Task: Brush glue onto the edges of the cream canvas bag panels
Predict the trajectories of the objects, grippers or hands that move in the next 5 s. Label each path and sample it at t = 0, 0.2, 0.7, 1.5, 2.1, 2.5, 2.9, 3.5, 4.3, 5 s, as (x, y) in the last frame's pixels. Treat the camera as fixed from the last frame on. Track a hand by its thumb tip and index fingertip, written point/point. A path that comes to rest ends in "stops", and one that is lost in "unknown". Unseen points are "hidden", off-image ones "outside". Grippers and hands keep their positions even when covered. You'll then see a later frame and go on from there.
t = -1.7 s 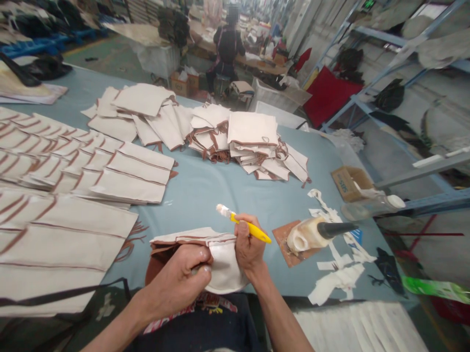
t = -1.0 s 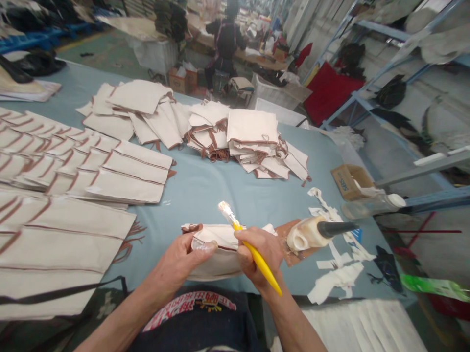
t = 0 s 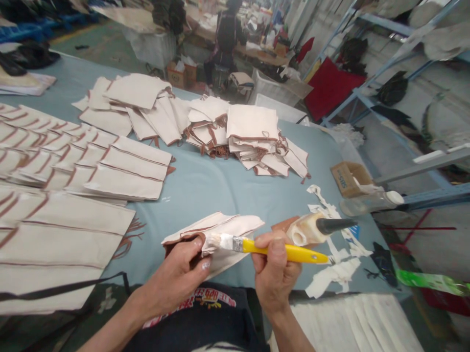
yellow-handled glue brush: (266, 247) (258, 262) (264, 256) (255, 237) (269, 245) (256, 259) (258, 259) (268, 231) (253, 228) (246, 237)
cream canvas bag with brown trim: (214, 241) (214, 239) (211, 237) (212, 240) (212, 237) (218, 234) (209, 233) (211, 242) (220, 249) (217, 254)
left hand: (208, 255)/(214, 259) (206, 256)/(208, 265) (205, 257)/(211, 261) (205, 258)/(209, 265) (207, 263)/(220, 267) (206, 267)/(219, 271) (204, 267)/(217, 271) (204, 259)/(204, 270) (215, 261)/(224, 237) (210, 251)/(217, 242)
right hand: (272, 239)/(251, 253) (260, 248)/(243, 262) (268, 250)/(249, 264) (258, 219)/(244, 241) (282, 228)/(266, 245) (272, 236)/(259, 257) (270, 235)/(257, 255) (273, 227)/(260, 226) (253, 230)/(246, 223) (243, 238)/(237, 231)

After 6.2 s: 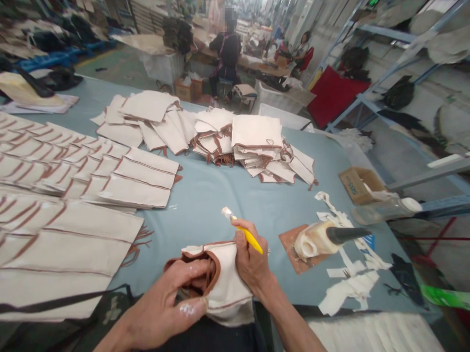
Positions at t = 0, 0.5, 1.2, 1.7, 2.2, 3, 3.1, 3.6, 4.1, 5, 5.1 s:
yellow-handled glue brush: (243, 231) (262, 229) (281, 269) (275, 282) (279, 281) (272, 253) (278, 248) (273, 264) (283, 282) (283, 283) (291, 275)
cream canvas bag with brown trim: (219, 279) (227, 251) (214, 267) (214, 275) (217, 271) (221, 267) (222, 269) (212, 252) (217, 254) (215, 259) (217, 259)
left hand: (207, 299)/(222, 275) (215, 267)/(210, 274) (221, 266)/(215, 281) (217, 281)/(230, 284) (219, 277)/(230, 287) (222, 273)/(229, 288) (222, 274)/(228, 289) (217, 271)/(220, 285) (217, 271)/(219, 283) (214, 272)/(218, 285) (212, 273)/(219, 283)
right hand: (238, 230)/(230, 225) (257, 231)/(248, 218) (284, 261)/(265, 272) (260, 272)/(248, 284) (264, 266)/(252, 275) (266, 249)/(255, 256) (272, 241)/(259, 248) (269, 252)/(255, 266) (276, 266)/(262, 279) (292, 265)/(275, 285) (297, 259)/(279, 276)

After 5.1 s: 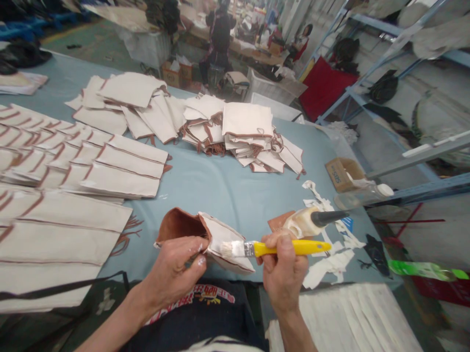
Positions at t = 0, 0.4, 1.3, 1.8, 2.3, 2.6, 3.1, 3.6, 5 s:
yellow-handled glue brush: (274, 248) (247, 247) (260, 238) (253, 238) (246, 242) (253, 251) (262, 257) hidden (270, 235)
cream canvas bag with brown trim: (206, 240) (204, 239) (205, 235) (201, 232) (201, 244) (202, 242) (207, 246) (209, 249) (213, 236)
left hand: (201, 252)/(208, 261) (202, 251)/(207, 260) (201, 246)/(209, 255) (204, 245)/(210, 253) (210, 261)/(216, 268) (209, 257)/(216, 263) (210, 258)/(215, 262) (213, 253)/(219, 255) (205, 256)/(203, 268)
right hand: (279, 233)/(263, 250) (265, 227)/(251, 244) (266, 223)/(254, 240) (262, 223)/(249, 240) (240, 236)/(231, 243) (254, 240)/(241, 254) (257, 252)/(244, 258) unknown

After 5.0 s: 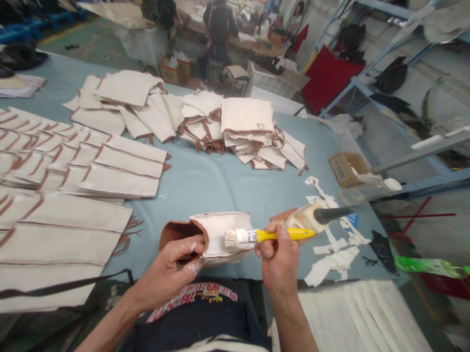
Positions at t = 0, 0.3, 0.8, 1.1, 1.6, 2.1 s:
yellow-handled glue brush: (269, 236) (266, 240) (257, 249) (253, 247) (244, 244) (240, 238)
cream canvas bag with brown trim: (210, 238) (211, 242) (209, 246) (207, 246) (203, 243) (200, 237)
left hand: (202, 259)/(200, 271) (202, 266)/(198, 281) (204, 265)/(209, 277) (203, 262)/(208, 273) (205, 259)/(211, 267) (202, 250)/(202, 252)
right hand: (281, 221)/(268, 232) (280, 224)/(267, 236) (270, 230)/(257, 246) (267, 228)/(255, 244) (257, 223)/(246, 240) (250, 219)/(242, 234)

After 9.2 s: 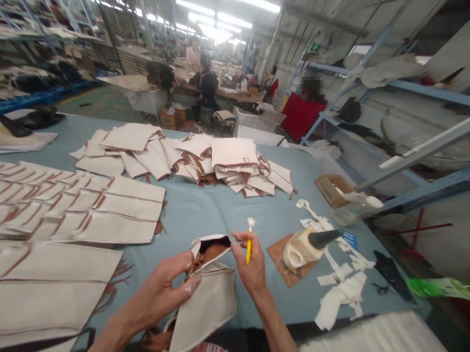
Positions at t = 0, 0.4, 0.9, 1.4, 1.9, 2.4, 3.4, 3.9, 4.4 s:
yellow-handled glue brush: (250, 242) (246, 246) (241, 256) (231, 297) (253, 287) (252, 290) (240, 275) (241, 269) (229, 297)
cream canvas bag with brown trim: (207, 290) (202, 285) (208, 275) (193, 296) (209, 271) (207, 284) (194, 253) (197, 251) (195, 254)
left hand: (198, 274)/(196, 285) (187, 282)/(191, 283) (205, 288)/(214, 270) (207, 296)/(219, 276) (193, 268)/(202, 264) (196, 297)/(190, 316) (190, 278)/(201, 286) (193, 277)/(205, 283) (195, 276)/(202, 286)
right hand: (235, 243)/(238, 237) (236, 250)/(236, 248) (231, 262)/(231, 261) (220, 299)/(214, 308) (238, 291)/(236, 289) (265, 278)/(248, 286) (248, 254)/(237, 275) (246, 249)/(236, 273) (221, 285)/(215, 305)

